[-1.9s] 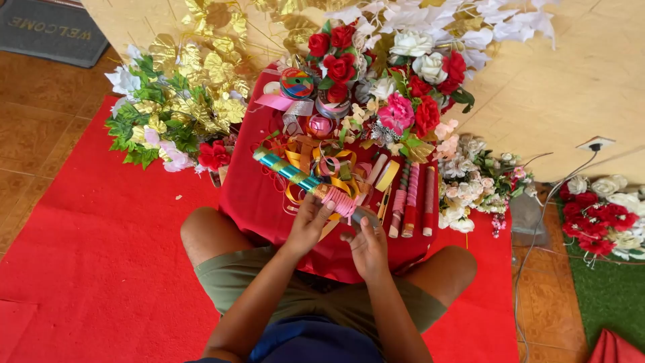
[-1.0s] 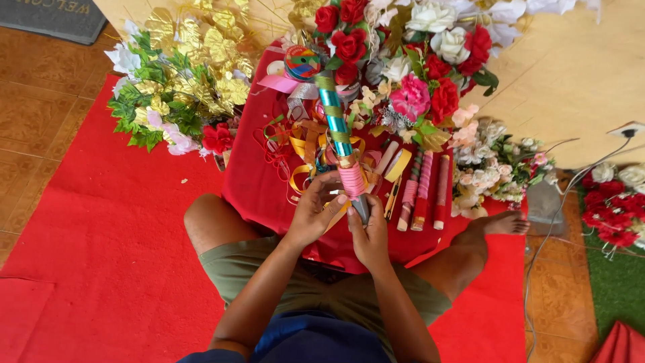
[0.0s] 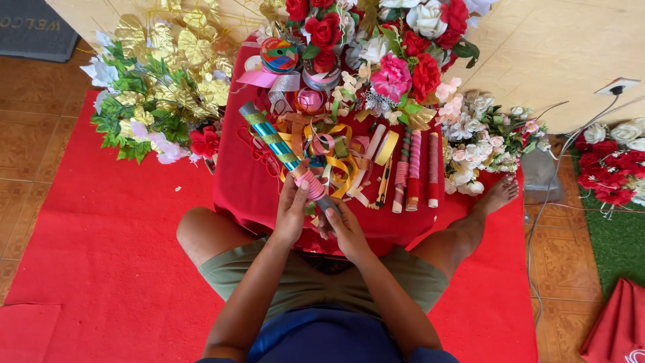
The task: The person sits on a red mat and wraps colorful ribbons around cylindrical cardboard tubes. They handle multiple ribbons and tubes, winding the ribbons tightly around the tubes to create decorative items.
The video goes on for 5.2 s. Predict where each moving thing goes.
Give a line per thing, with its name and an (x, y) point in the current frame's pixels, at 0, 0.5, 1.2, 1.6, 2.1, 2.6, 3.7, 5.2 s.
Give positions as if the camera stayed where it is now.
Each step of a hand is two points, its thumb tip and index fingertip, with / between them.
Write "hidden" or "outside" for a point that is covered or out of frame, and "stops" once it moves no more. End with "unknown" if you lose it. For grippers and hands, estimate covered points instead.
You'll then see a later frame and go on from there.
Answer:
gray tube wrapped in teal and pink ribbon: (290, 161) (264, 163) (263, 163) (263, 163) (266, 162) (261, 162) (291, 118) (391, 174)
green-gold glitter ribbon strip: (340, 147) (340, 147) (337, 145) (337, 141) (333, 141) (325, 126) (365, 134) (445, 76)
left hand: (305, 183)/(307, 162) (280, 178)/(284, 162) (277, 174)/(280, 162) (280, 176)/(282, 163) (282, 174)/(285, 162) (278, 173)/(280, 160) (317, 137)/(319, 123) (368, 155)/(372, 138)
right hand: (329, 211)/(319, 202) (349, 187)/(355, 172) (343, 139)/(342, 137) (336, 148)/(341, 141) (336, 151)/(336, 146) (334, 133)/(332, 126) (380, 149)/(370, 132) (439, 104)/(453, 84)

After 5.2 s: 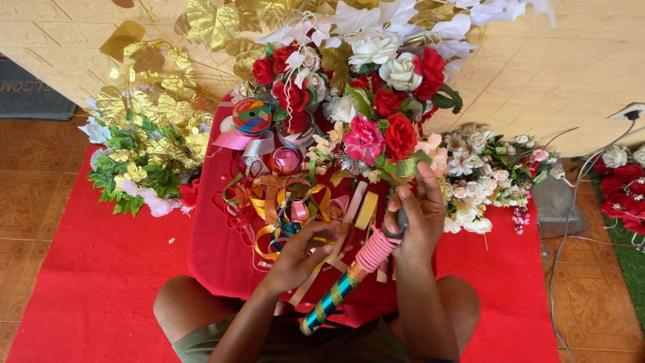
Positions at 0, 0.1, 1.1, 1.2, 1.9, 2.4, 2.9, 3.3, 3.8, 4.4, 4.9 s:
gray tube wrapped in teal and pink ribbon: (355, 273) (348, 269) (329, 242) (329, 242) (326, 218) (320, 221) (354, 231) (355, 239) (354, 249) (358, 241) (353, 225)
green-gold glitter ribbon strip: (405, 166) (397, 169) (365, 174) (365, 173) (377, 176) (366, 186) (398, 203) (393, 212) (395, 221) (399, 211) (414, 206)
left hand: (330, 247)/(336, 225) (335, 256)/(349, 235) (328, 249)/(345, 228) (328, 247)/(345, 230) (334, 232)/(316, 205) (331, 237)/(315, 208) (357, 245)/(350, 220) (358, 253)/(350, 228) (347, 246)/(346, 242) (346, 239)/(345, 237) (358, 235)/(351, 216)
right hand: (405, 191)/(420, 166) (397, 194)/(413, 169) (343, 215)/(358, 178) (343, 215)/(354, 180) (353, 213)/(375, 180) (341, 220)/(373, 185) (377, 229)/(406, 205) (373, 236)/(398, 215) (371, 243)/(401, 221) (378, 234)/(408, 215) (407, 226)/(425, 208)

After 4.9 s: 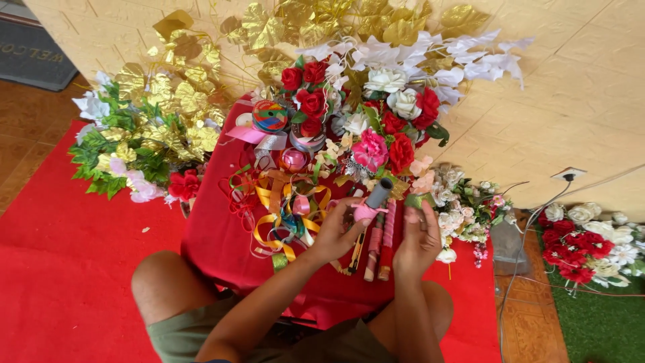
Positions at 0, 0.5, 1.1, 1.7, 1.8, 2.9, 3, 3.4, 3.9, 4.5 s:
gray tube wrapped in teal and pink ribbon: (364, 212) (318, 173) (297, 179) (293, 188) (293, 189) (292, 187) (293, 186) (295, 187) (298, 188) (303, 193)
green-gold glitter ribbon strip: (418, 201) (391, 155) (360, 166) (343, 176) (341, 178) (339, 175) (339, 176) (341, 175) (344, 175) (343, 182)
left hand: (367, 221)/(364, 203) (331, 185)/(332, 164) (312, 188)/(323, 171) (313, 202)/(322, 185) (313, 203)/(323, 186) (314, 186)/(334, 172) (316, 187)/(335, 173) (317, 190)/(340, 180) (326, 197)/(340, 196) (315, 194)/(337, 189)
right hand: (410, 217)/(426, 204) (390, 172)/(402, 149) (359, 192)/(366, 158) (339, 197)/(345, 163) (337, 198)/(341, 165) (338, 198)/(342, 169) (340, 195)/(342, 169) (346, 190)/(346, 170) (348, 191)/(347, 167) (382, 175)/(355, 171)

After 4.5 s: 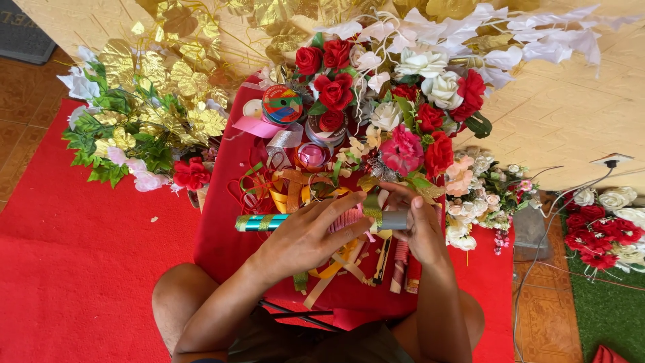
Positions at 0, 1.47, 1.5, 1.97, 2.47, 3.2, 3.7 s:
gray tube wrapped in teal and pink ribbon: (324, 221) (314, 216) (315, 216) (316, 220) (323, 220) (335, 204) (333, 200)
green-gold glitter ribbon strip: (372, 208) (366, 207) (366, 207) (365, 208) (372, 208) (374, 198) (370, 193)
left hand: (341, 227)/(368, 225) (339, 220)/(360, 209) (339, 221)/(361, 209) (341, 228)/(361, 207) (347, 228)/(367, 208) (350, 215)/(372, 193) (347, 209)/(369, 186)
right hand: (419, 199)/(383, 186) (360, 218)/(374, 197) (360, 218)/(374, 197) (366, 214)/(375, 188) (374, 214)/(386, 184) unknown

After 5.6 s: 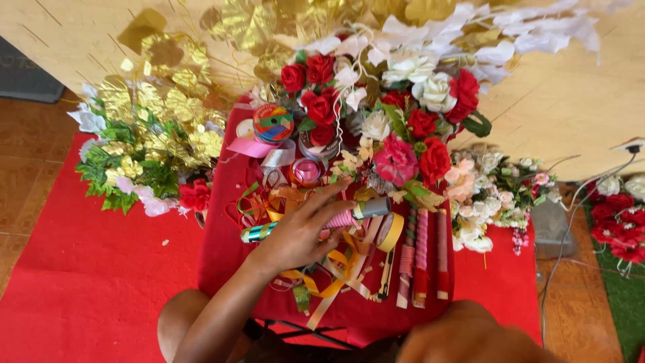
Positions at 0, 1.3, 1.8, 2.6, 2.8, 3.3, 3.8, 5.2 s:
gray tube wrapped in teal and pink ribbon: (317, 221) (297, 240) (299, 240) (308, 231) (303, 234) (285, 223) (295, 226) (302, 228)
green-gold glitter ribbon strip: (358, 210) (356, 230) (358, 234) (364, 227) (361, 226) (353, 229) (369, 231) (367, 242)
left hand: (341, 228)/(355, 206) (336, 246)/(352, 225) (338, 248)/(354, 227) (336, 237)/(334, 228) (340, 245)/(334, 226) (320, 225)/(316, 209) (322, 223)/(328, 217) (325, 224)/(334, 220)
right hand: (421, 352)/outside (355, 238)/(359, 217) (357, 241)/(358, 220) (394, 247)/(382, 207) (375, 241)/(372, 204) (354, 241)/(350, 245) (379, 241)/(375, 248) (372, 260)/(376, 270)

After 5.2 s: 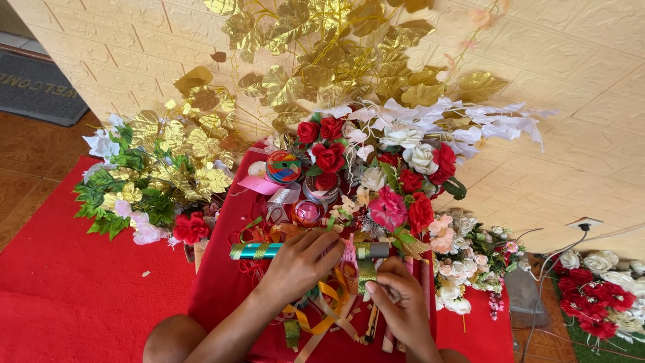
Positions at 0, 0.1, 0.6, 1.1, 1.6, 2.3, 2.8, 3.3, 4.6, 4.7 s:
gray tube wrapped in teal and pink ribbon: (310, 250) (309, 251) (313, 259) (315, 262) (323, 261) (314, 263) (314, 262) (316, 265) (310, 266) (305, 261)
left hand: (330, 250)/(340, 244) (332, 251)/(341, 245) (342, 261)/(343, 256) (344, 278)/(347, 262) (343, 268)/(349, 257) (359, 286)/(340, 260) (358, 285)/(341, 262) (354, 291)/(348, 262) (350, 288)/(342, 259) (349, 283)/(338, 253)
right hand: (369, 284)/(372, 296) (365, 288)/(370, 291) (378, 293)/(370, 276) (367, 283)/(369, 269) (371, 280)/(376, 259) (368, 280)/(366, 263) (366, 278)/(367, 260) (375, 270)/(371, 259) (358, 278)/(357, 268) (356, 275)/(355, 273)

